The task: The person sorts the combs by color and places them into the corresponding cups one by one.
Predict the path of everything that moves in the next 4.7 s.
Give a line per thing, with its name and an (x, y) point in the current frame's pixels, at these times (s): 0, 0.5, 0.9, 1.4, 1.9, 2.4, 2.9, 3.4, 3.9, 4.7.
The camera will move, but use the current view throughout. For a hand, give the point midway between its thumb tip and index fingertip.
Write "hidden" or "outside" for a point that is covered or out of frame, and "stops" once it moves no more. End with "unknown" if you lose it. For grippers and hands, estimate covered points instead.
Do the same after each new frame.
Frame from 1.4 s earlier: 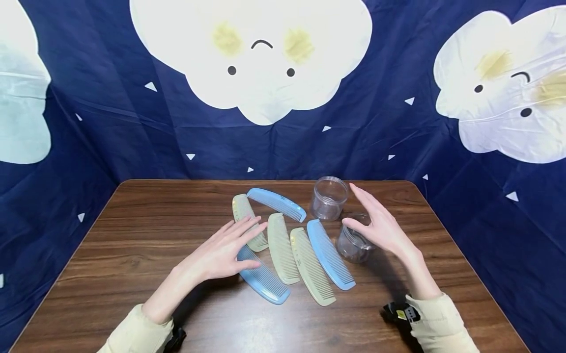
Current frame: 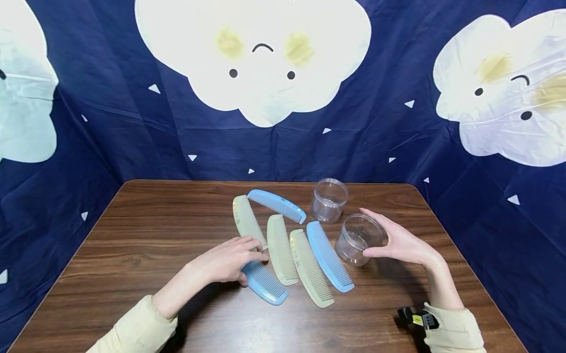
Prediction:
blue plastic comb: (258, 277) (257, 277) (257, 277) (253, 280) (248, 284) (243, 285) (240, 279) (246, 256) (263, 225) (299, 202)
clear plastic cup: (360, 239) (358, 239) (358, 239) (355, 237) (353, 237) (354, 237) (353, 237) (350, 235) stops
left hand: (250, 273) (247, 276) (245, 276) (241, 279) (238, 284) (233, 286) (230, 280) (240, 257) (257, 231) (292, 208)
right hand: (356, 231) (353, 232) (352, 231) (349, 230) (347, 230) (347, 230) (347, 229) (344, 228) stops

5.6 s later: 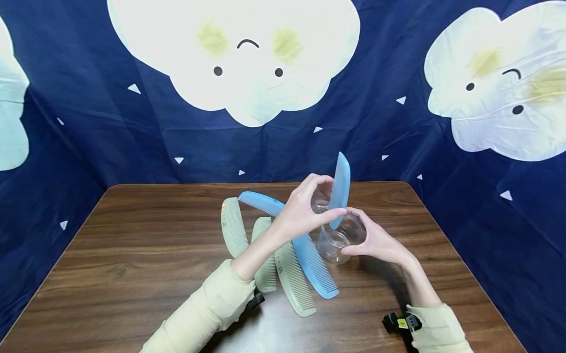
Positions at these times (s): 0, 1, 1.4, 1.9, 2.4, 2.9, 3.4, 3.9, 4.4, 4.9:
blue plastic comb: (340, 191) (353, 209) (354, 217) (356, 226) (355, 232) stops
left hand: (332, 198) (345, 215) (346, 223) (348, 230) (340, 224) (322, 225) (312, 233) (309, 250) (311, 261) (312, 275)

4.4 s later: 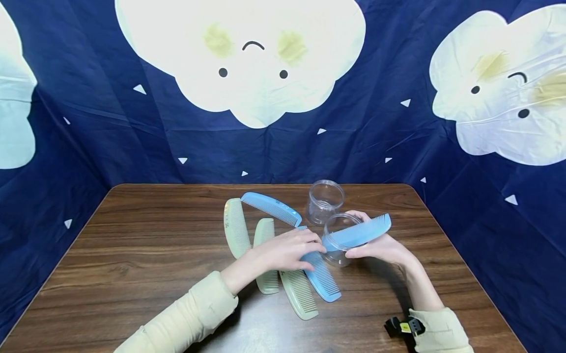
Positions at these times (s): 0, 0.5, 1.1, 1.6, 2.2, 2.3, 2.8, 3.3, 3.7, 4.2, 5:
blue plastic comb: (315, 266) (315, 266) (315, 266) (314, 266) (315, 265) (315, 265) (316, 264) (317, 259) (321, 253) (330, 245) (344, 223)
left hand: (313, 263) (315, 277) (318, 283) (317, 280) (316, 283) (316, 284) (316, 277) (319, 266) (323, 261) (333, 250) (348, 222)

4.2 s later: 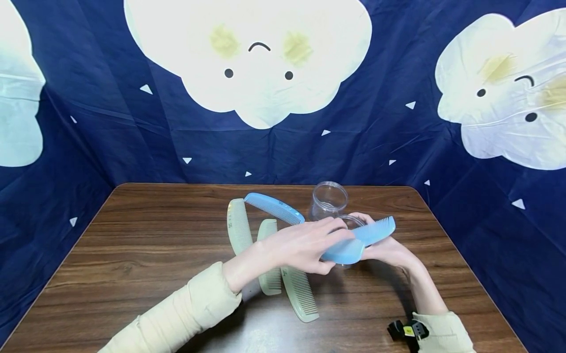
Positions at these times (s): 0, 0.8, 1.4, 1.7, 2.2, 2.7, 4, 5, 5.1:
blue plastic comb: (333, 246) (349, 224) (363, 217) (365, 217) (363, 224) (362, 237) stops
left hand: (337, 252) (353, 224) (368, 211) (368, 213) (368, 219) (358, 217) (304, 202) (286, 204) (285, 205)

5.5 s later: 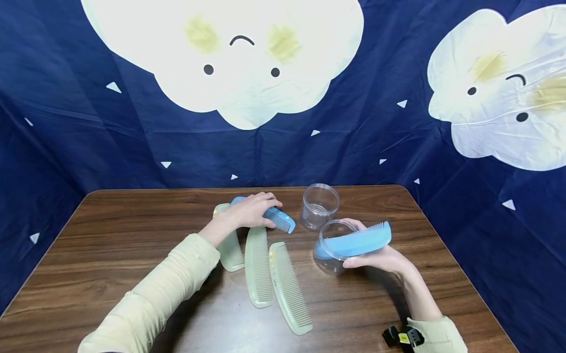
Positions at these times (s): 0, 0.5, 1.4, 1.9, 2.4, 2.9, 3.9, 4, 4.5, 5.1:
blue plastic comb: (265, 211) (265, 211) (266, 211) (270, 209) (275, 205) (285, 200) (325, 199) (330, 198) (350, 201) (358, 212)
left hand: (271, 217) (269, 218) (270, 218) (273, 214) (276, 206) (284, 197) (324, 190) (329, 190) (348, 194) (356, 206)

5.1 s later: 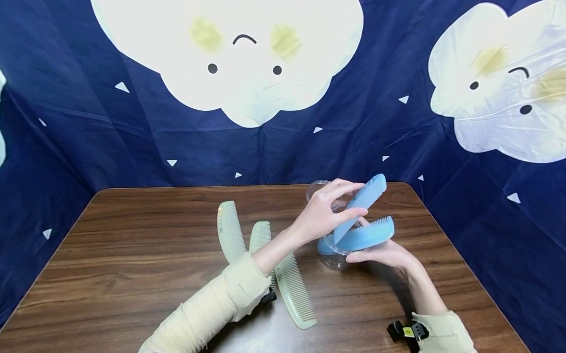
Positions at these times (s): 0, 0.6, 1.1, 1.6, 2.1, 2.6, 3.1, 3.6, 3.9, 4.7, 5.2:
blue plastic comb: (358, 238) (358, 238) (358, 238) (358, 242) (359, 241) (362, 241) (368, 239) (374, 236) (377, 235) hidden hidden
blue plastic comb: (359, 206) (359, 213) (362, 231) (361, 230) (361, 231) (364, 232) (371, 229) (377, 227) (380, 226) (384, 221) (385, 218)
clear plastic cup: (341, 243) (341, 243) (341, 243) (340, 243) (340, 243) (343, 243) (350, 241) (356, 238) (359, 235) (366, 228) (369, 224)
left hand: (358, 200) (358, 209) (353, 210) (331, 207) (313, 213) (298, 218) (289, 226) (284, 232) (283, 237) (287, 255) (289, 265)
right hand: (342, 234) (341, 240) (341, 241) (340, 237) (341, 236) (345, 236) (351, 234) (358, 231) (361, 228) (368, 221) (370, 217)

